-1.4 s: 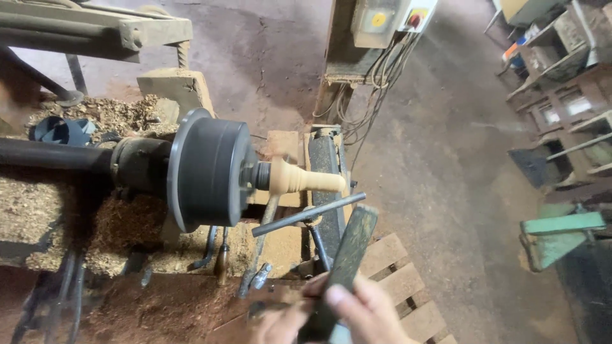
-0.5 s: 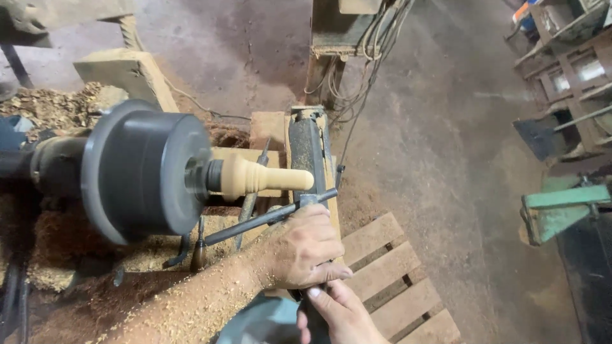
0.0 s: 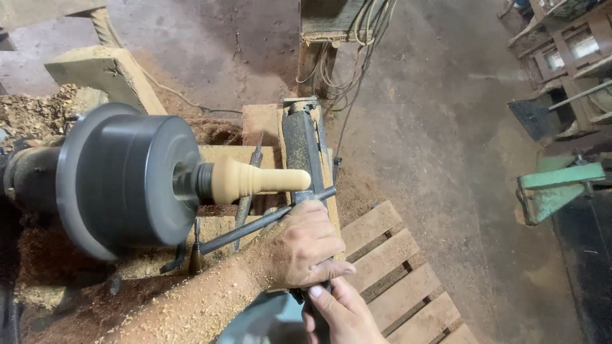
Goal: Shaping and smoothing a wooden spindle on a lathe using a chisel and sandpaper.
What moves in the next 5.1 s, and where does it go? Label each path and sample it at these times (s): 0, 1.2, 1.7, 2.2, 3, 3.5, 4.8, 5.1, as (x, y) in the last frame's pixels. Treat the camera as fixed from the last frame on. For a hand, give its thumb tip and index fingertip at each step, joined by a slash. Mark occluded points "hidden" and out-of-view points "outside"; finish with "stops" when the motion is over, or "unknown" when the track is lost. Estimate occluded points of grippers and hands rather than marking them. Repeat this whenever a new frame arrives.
flat dark steel chisel: (314, 268) (340, 252) (357, 235) (366, 211) (373, 197) (375, 197) (354, 236) (349, 245)
left hand: (356, 270)/(325, 257) (372, 244)/(341, 237) (386, 228)/(356, 224) (385, 211)/(371, 207) (378, 199)/(377, 190) (378, 199)/(379, 188) (368, 236)/(354, 235) (362, 241)/(345, 243)
right hand: (311, 287)/(304, 282) (343, 269)/(343, 284) (362, 264)/(359, 254) (378, 237)/(380, 204) (390, 217)/(376, 184) (389, 219)/(376, 183) (362, 266)/(365, 227) (351, 275)/(358, 233)

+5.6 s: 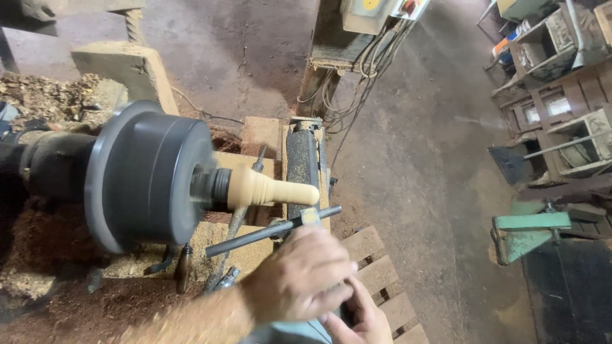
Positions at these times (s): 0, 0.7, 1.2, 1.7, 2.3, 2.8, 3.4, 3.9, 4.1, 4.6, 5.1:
flat dark steel chisel: (330, 272) (271, 291) (260, 271) (267, 259) (268, 258) (269, 257) (270, 257) (275, 258) stops
left hand: (353, 287)/(354, 270) (260, 309)/(276, 296) (255, 308)/(253, 258) (260, 298)/(255, 257) (260, 298)/(256, 256) (260, 297)/(258, 255) (260, 298)/(259, 254) (267, 301)/(263, 256) (268, 301)/(261, 257) stops
right hand: (319, 316)/(344, 271) (302, 309)/(300, 272) (291, 237)/(290, 256) (295, 225)/(290, 250) (295, 225)/(290, 249) (296, 224)/(288, 247) (297, 224)/(290, 247) stops

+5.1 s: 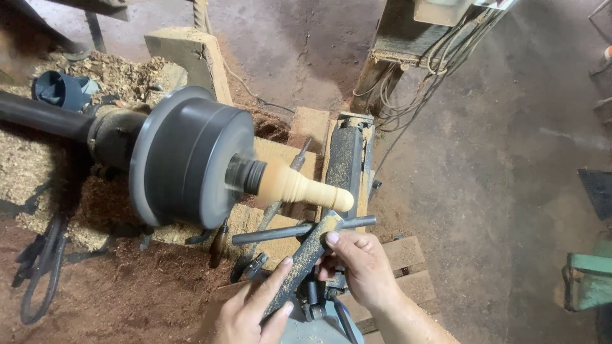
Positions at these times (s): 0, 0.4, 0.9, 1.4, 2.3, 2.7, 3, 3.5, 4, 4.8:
left hand: (289, 304)/(287, 262) (291, 306)/(287, 261) (289, 305)/(287, 261) (286, 306)/(286, 262) (293, 306)/(289, 262) (302, 309)/(294, 269) (300, 308)/(293, 266) (291, 303)/(289, 261) (290, 302)/(289, 260) (307, 312)/(298, 266)

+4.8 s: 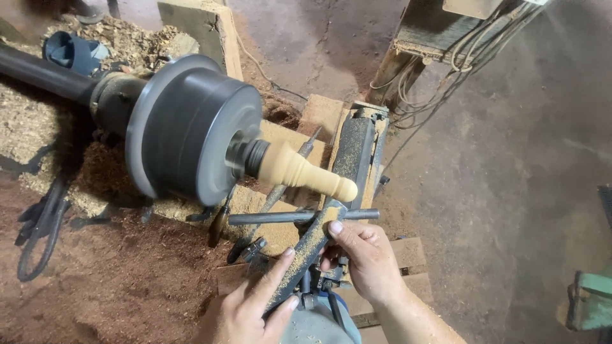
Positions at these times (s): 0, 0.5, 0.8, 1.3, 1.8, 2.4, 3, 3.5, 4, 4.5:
flat dark steel chisel: (304, 252) (305, 252) (297, 249) (290, 246) (289, 244) (289, 244) (294, 249) (295, 248) (295, 246) (252, 289)
left hand: (295, 300)/(289, 253) (294, 297)/(290, 251) (282, 292)/(285, 247) (273, 280)/(277, 241) (270, 282)/(279, 239) (269, 283)/(279, 239) (282, 293)/(280, 248) (282, 291)/(280, 246) (278, 291)/(282, 244) (231, 321)/(244, 277)
right hand: (332, 223)/(321, 250) (332, 223)/(321, 250) (329, 222)/(317, 247) (325, 221)/(312, 245) (323, 221)/(314, 245) (323, 220)/(311, 243) (324, 222)/(313, 247) (324, 223)/(314, 247) (327, 221)/(314, 245) (297, 275)/(293, 292)

